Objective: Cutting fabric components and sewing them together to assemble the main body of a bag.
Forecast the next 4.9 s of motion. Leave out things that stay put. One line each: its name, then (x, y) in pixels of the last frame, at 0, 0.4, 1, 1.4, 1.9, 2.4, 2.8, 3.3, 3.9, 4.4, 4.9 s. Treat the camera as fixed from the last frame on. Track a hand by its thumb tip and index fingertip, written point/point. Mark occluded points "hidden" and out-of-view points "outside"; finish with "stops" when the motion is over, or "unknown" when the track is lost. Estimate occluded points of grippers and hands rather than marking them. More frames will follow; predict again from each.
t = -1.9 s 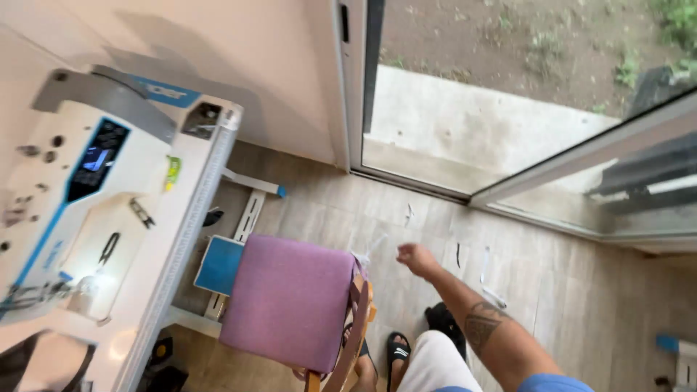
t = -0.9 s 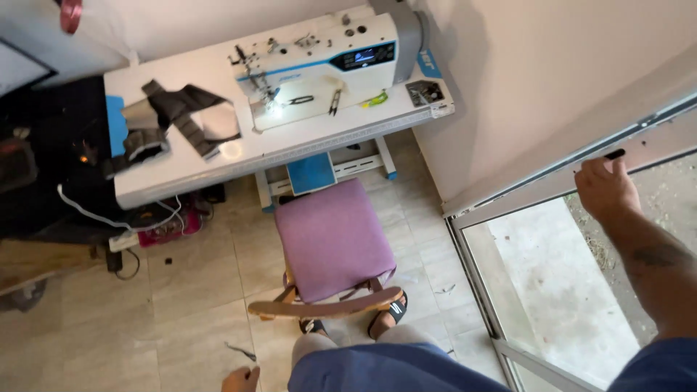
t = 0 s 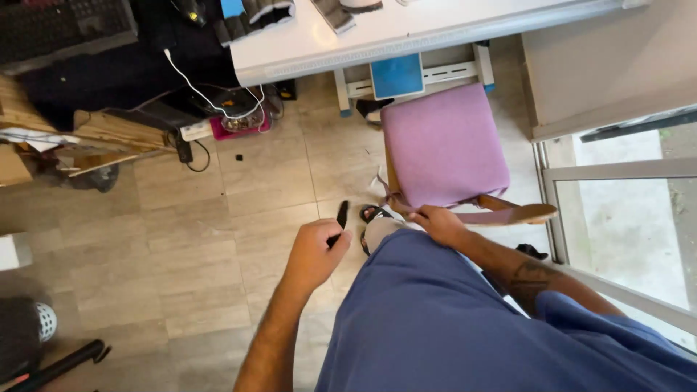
wooden chair with purple seat: (446, 152) (452, 154) (442, 177) (461, 181) (461, 181) (461, 181) (461, 181) (435, 147) (405, 109) (415, 107) (415, 107)
black zipper tape: (340, 221) (320, 183) (271, 83) (278, 49) (336, 96) (369, 123) (439, 109) (448, 41) (450, 32) outside outside
left hand: (348, 230)/(340, 249) (301, 208)/(287, 218) (258, 104)/(238, 103) (287, 74)/(290, 79) unknown
right hand: (409, 214)/(415, 215) (401, 201)/(417, 213) (405, 233)/(408, 249) (410, 163)/(411, 175) (447, 32)/(466, 7) (445, 48)/(465, 22) (441, 115)/(432, 112) (440, 27)/(445, 26) (450, 15)/(449, 15) outside outside

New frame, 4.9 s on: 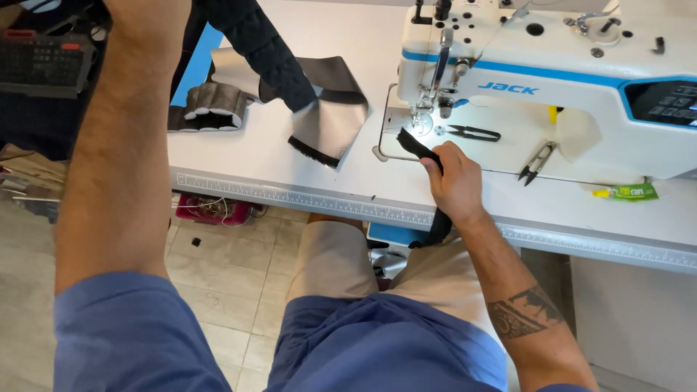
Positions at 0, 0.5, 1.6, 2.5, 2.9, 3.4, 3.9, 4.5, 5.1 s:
black zipper tape: (427, 161) (409, 196) (374, 214) (381, 182) (394, 174) (388, 175) (408, 175) stops
dark quilted padded strip: hidden hidden (384, 169) (370, 187) (381, 183) (377, 183) (394, 181) (389, 184) (391, 186)
black thread snips: (475, 133) (475, 133) (475, 133) (473, 122) (491, 107) stops
right hand: (420, 159)/(432, 159) (411, 196)/(407, 198) (377, 220)/(384, 222) (429, 163)/(457, 126) (414, 154)/(412, 142) (456, 150)/(464, 142) (420, 161)/(417, 153) (408, 166)/(398, 160) (409, 166)/(399, 158)

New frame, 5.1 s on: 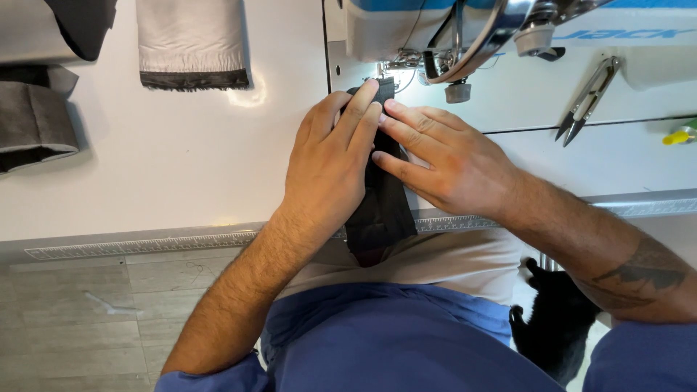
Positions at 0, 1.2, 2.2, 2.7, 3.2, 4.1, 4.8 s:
black zipper tape: (394, 180) (391, 182) (382, 166) (387, 168) (398, 181) (396, 175) (396, 172)
dark quilted padded strip: (370, 196) (364, 196) (356, 185) (361, 188) (369, 204) (368, 193) (369, 196)
left hand: (368, 131)/(375, 102) (356, 114)/(374, 83) (356, 120)/(381, 102) (362, 120)/(385, 105) (379, 128)/(390, 109) (387, 131)/(389, 101) (388, 132)/(390, 104)
right hand: (395, 171)/(375, 156) (391, 144)/(379, 134) (685, 237)/(688, 190) unknown

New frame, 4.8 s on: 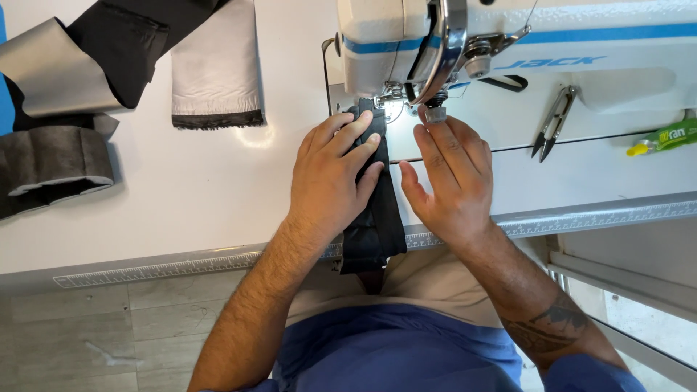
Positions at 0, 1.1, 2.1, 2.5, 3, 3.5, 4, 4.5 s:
black zipper tape: (387, 196) (369, 179) (380, 194) (380, 177) (384, 209) (384, 200) (385, 190) (385, 192)
dark quilted padded strip: (364, 218) (347, 172) (358, 188) (356, 171) (360, 187) (361, 185) (363, 180) (358, 172)
left hand: (377, 162)/(377, 138) (345, 221)/(352, 206) (359, 188)/(368, 149) (369, 219)/(362, 158) (368, 236)/(362, 180) (370, 230)/(373, 184) (367, 190)/(373, 146) (359, 147)/(362, 103)
right hand: (401, 157)/(414, 127) (369, 227)/(357, 212) (394, 191)/(373, 174) (402, 233)/(375, 210) (403, 275)/(379, 257) (404, 260)/(379, 245) (401, 217)/(373, 203) (396, 169)/(371, 159)

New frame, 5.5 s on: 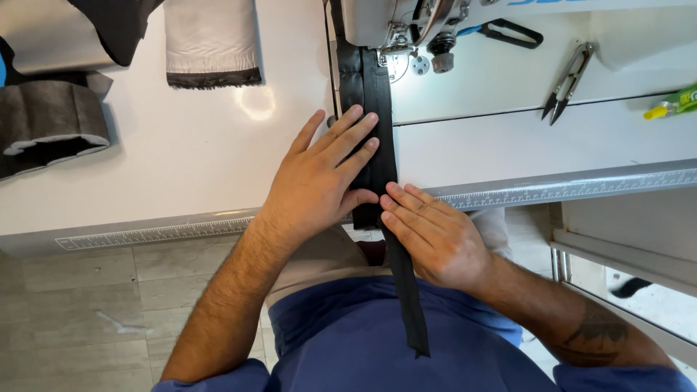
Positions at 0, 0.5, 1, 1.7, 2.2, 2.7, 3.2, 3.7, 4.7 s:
black zipper tape: (384, 180) (386, 165) (384, 150) (375, 121) (381, 131) (381, 115) (380, 99) (377, 113) (374, 91)
dark quilted padded strip: (354, 103) (356, 96) (355, 93) (348, 74) (352, 65) (348, 57) (348, 42) (347, 8) outside
left hand: (375, 194)/(374, 141) (374, 173)/(374, 119) (371, 138)/(369, 81) (352, 132)/(357, 64) (370, 131)/(367, 111) (369, 122)/(367, 101) (367, 98)/(365, 75) (365, 69)/(364, 44) (346, 90)/(345, 73)
right hand: (402, 230)/(382, 214) (394, 203)/(379, 190) (391, 159)/(375, 152) (390, 164)/(371, 153) (391, 178)/(377, 169) (399, 165)/(377, 155) (395, 145)/(376, 128) (389, 137)/(375, 116) (396, 131)/(374, 119)

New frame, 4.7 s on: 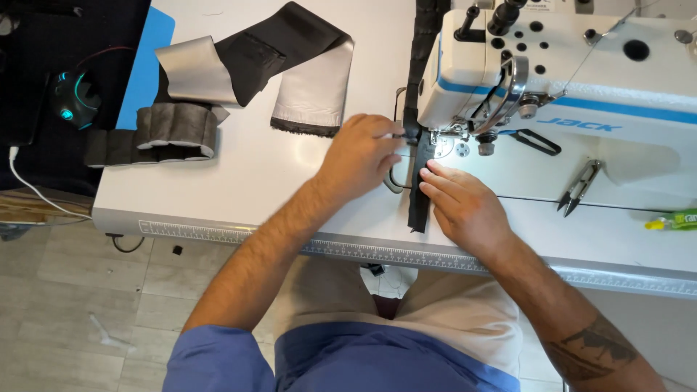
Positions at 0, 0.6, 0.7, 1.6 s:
black zipper tape: (421, 163) (418, 177) (418, 178) (422, 173)
left hand: (399, 158)/(401, 146) (418, 164)/(417, 151) stops
right hand: (435, 196)/(419, 183) (462, 182)/(453, 164) (462, 177)/(460, 158) (488, 190)/(489, 175)

